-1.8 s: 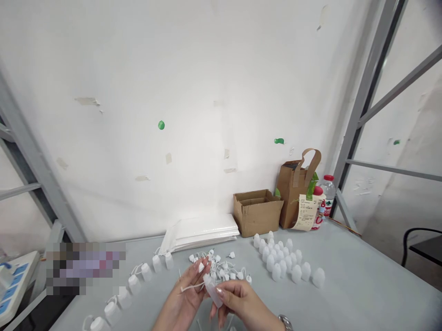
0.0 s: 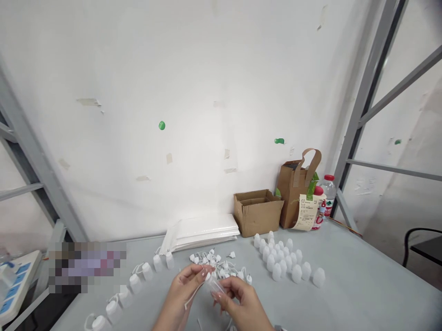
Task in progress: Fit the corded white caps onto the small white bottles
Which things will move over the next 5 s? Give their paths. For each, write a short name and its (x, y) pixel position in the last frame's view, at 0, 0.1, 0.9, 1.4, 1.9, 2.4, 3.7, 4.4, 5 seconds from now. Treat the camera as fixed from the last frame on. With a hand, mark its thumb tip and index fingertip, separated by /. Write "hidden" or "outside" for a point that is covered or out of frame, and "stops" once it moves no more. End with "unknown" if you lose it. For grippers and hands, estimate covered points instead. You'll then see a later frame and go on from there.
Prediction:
small translucent white bottle: (216, 286) (216, 285) (215, 283) (217, 287) (223, 291) (218, 285) (214, 296) (219, 279) (219, 282)
white cap with cord: (208, 277) (208, 275) (208, 273) (209, 275) (214, 279) (209, 275) (203, 292) (210, 271) (208, 274)
left hand: (208, 269)/(206, 272) (208, 269)/(208, 268) (206, 269)/(211, 265) (207, 269)/(209, 267) (211, 271)/(213, 267) (208, 268)/(207, 266) (211, 271)/(209, 278) (193, 259)/(200, 256) (200, 266)/(202, 259)
right hand: (212, 291)/(215, 294) (215, 291)/(215, 294) (217, 284)/(215, 295) (222, 274)/(212, 300) (224, 266)/(217, 308) (223, 269)/(217, 303) (217, 304)/(222, 303) (220, 279)/(224, 290) (216, 284)/(223, 294)

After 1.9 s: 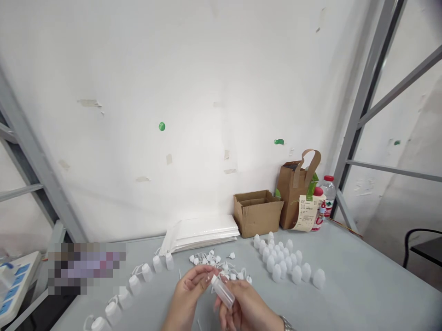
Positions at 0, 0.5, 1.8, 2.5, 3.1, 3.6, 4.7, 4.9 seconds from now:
small translucent white bottle: (223, 292) (218, 286) (214, 297) (219, 280) (218, 283) (219, 282) (218, 287) (218, 287)
white cap with cord: (213, 279) (208, 276) (203, 292) (209, 272) (207, 275) (208, 274) (206, 279) (206, 279)
left hand: (211, 272)/(212, 268) (207, 269)/(207, 267) (210, 271)/(208, 279) (193, 260)/(199, 256) (200, 267)/(202, 260) (199, 266)/(201, 263) stops
right hand: (224, 266)/(217, 309) (223, 269)/(217, 304) (217, 305)/(221, 304) (220, 280)/(224, 291) (216, 285)/(223, 295) (218, 284)/(225, 295) (216, 288)/(223, 299) (215, 288)/(223, 299)

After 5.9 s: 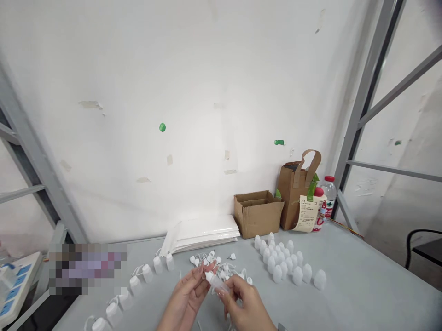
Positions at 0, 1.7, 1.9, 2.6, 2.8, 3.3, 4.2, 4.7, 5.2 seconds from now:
small translucent white bottle: (219, 285) (180, 268) (149, 282) (146, 287) stops
white cap with cord: (210, 277) (183, 259) (146, 271) (145, 280) stops
small translucent white bottle: (277, 274) (277, 274) (277, 274) (277, 274) (278, 273) (280, 271) (228, 289) (231, 265) (227, 268)
right hand: (217, 285)/(224, 299) (177, 275)/(182, 271) (148, 302)/(154, 288) (190, 271)/(192, 266) (260, 273)/(258, 270) (275, 269)/(279, 269) (232, 301)/(227, 288) (225, 265)/(231, 269) (221, 273)/(222, 273)

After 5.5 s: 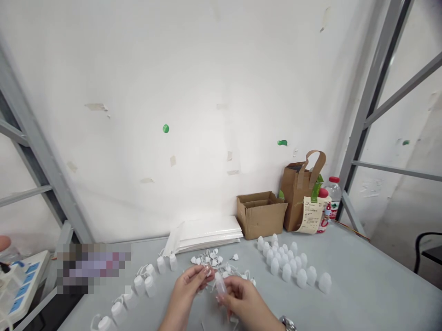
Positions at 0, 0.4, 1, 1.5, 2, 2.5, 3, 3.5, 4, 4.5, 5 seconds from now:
white cap with cord: (208, 270) (213, 274) (215, 277) (217, 276) (218, 276) (218, 274) (217, 273) (217, 274) (216, 272) (218, 275) (218, 277)
left hand: (209, 266)/(212, 269) (215, 271)/(219, 273) (214, 281)/(226, 275) (217, 276)/(225, 269) (215, 278)/(225, 268) (215, 279)/(225, 267) (213, 277)/(223, 270) (213, 278)/(222, 272) (214, 274)/(221, 269) (221, 281)/(222, 271) (221, 281)/(224, 271)
right hand: (215, 295)/(216, 294) (215, 300)/(215, 294) (211, 300)/(212, 294) (220, 295)/(218, 294) (222, 296)/(220, 292) (219, 295)/(219, 295) (216, 297)/(217, 300) (218, 297)/(217, 303) (218, 296)/(219, 298) (217, 296)/(219, 291) (216, 298)/(218, 292)

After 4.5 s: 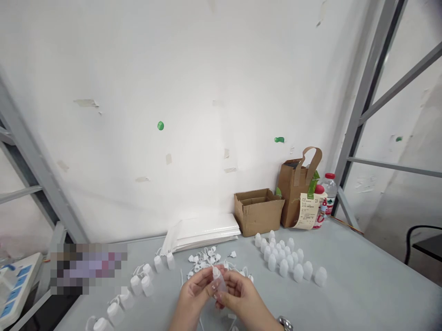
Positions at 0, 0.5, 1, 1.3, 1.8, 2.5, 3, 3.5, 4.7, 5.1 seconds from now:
small translucent white bottle: (219, 281) (221, 285) (222, 283) (228, 270) (225, 275) (223, 275) (218, 280) (216, 284) (217, 286) (219, 287)
white cap with cord: hidden hidden hidden hidden hidden (201, 263) (207, 265) (209, 274) stops
left hand: (218, 279)/(220, 268) (218, 278)/(222, 268) (217, 276)/(223, 267) (194, 270)/(193, 269) (188, 272)/(191, 271) (201, 263)/(201, 257) (205, 268)/(204, 259) (208, 268)/(209, 267) (211, 271)/(210, 267) (210, 270)/(209, 270)
right hand: (214, 293)/(217, 289) (214, 295)/(216, 289) (211, 292)/(218, 287) (220, 278)/(226, 280) (218, 286)/(221, 285) (218, 286)/(220, 281) (218, 283)/(215, 295) (214, 290)/(212, 294) (217, 296)/(214, 283) (218, 294)/(215, 283)

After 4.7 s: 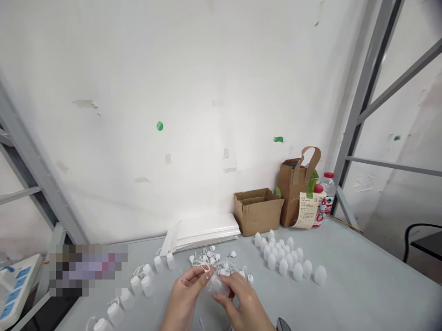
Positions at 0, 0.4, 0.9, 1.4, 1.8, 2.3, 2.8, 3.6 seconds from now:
small translucent white bottle: (218, 286) (219, 286) (217, 280) (218, 279) (217, 281) (216, 280) (224, 264) (219, 280)
white cap with cord: (209, 272) (210, 272) (209, 270) (210, 272) (209, 272) (209, 272) (218, 254) (209, 274)
left hand: (211, 270)/(211, 267) (211, 270)/(209, 270) (210, 269)/(210, 265) (208, 267)/(209, 265) (208, 267)/(208, 265) (209, 268)/(208, 266) (215, 271)/(217, 270) (198, 261)/(198, 256)
right hand: (218, 295)/(215, 283) (218, 294)/(215, 283) (222, 274)/(219, 277) (221, 277)/(220, 284) (218, 285)/(219, 284) (220, 279)/(218, 288) (229, 266)/(225, 277) (220, 279)/(222, 286)

